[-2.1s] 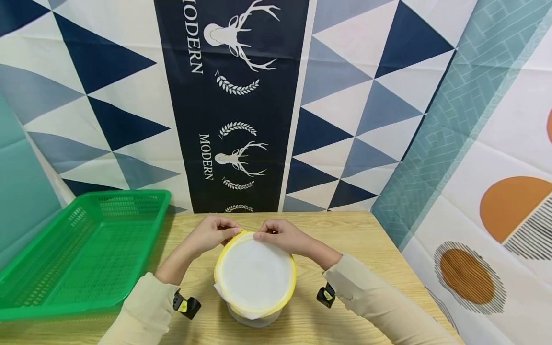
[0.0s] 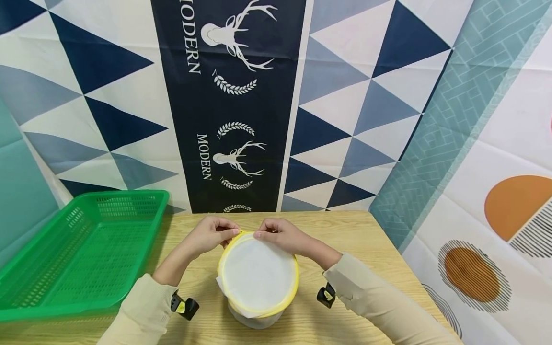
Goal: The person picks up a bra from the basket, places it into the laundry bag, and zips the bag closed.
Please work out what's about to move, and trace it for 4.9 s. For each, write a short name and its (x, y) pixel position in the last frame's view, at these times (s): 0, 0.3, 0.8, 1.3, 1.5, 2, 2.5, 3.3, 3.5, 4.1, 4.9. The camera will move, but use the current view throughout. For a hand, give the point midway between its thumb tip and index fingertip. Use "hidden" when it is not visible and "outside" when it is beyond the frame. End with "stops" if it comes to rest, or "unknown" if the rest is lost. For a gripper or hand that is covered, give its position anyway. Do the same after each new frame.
white mesh laundry bag with yellow trim: (258, 279) (258, 278) (258, 279) (256, 278) (255, 278) (253, 275) (248, 272) (253, 274) stops
right hand: (265, 237) (267, 237) (268, 238) (260, 234) (256, 234) (255, 232) (254, 234) (262, 235) (262, 236) (265, 237) (257, 236)

